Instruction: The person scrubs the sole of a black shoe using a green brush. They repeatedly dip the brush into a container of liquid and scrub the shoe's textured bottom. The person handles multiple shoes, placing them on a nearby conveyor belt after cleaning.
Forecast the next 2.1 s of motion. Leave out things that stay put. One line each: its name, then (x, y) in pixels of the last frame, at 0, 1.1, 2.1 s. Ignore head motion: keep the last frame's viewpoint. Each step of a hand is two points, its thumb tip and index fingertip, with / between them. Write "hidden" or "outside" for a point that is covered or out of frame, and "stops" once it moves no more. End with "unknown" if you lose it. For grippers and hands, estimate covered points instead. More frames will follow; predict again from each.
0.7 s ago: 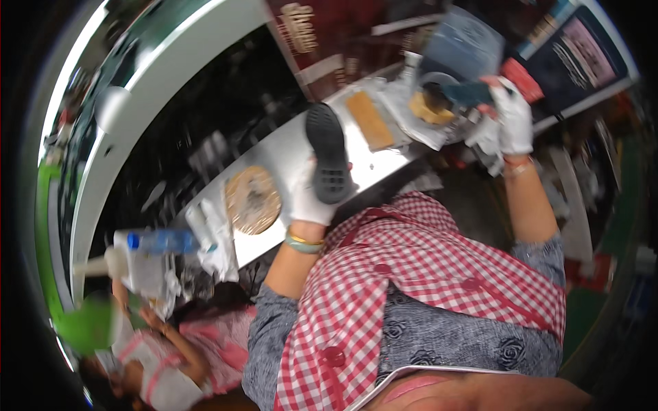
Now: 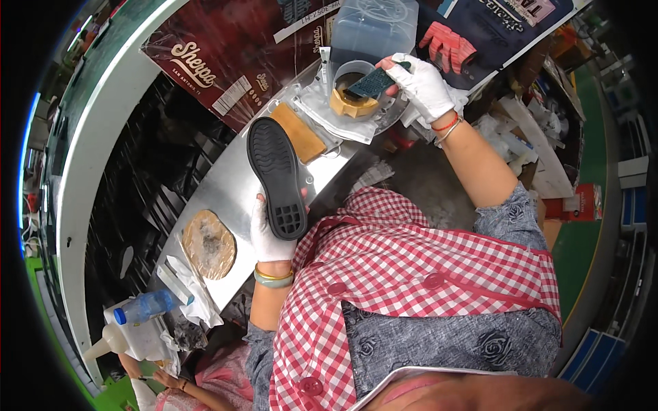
black shoe sole: (279, 177) (264, 180) (280, 192)
green brush: (373, 82) (282, 179) (275, 224)
left hand: (255, 195)/(280, 179) (226, 212)/(264, 177) (230, 198)/(279, 178)
right hand: (383, 65)/(379, 68) (287, 150)/(284, 159) (265, 206)/(272, 209)

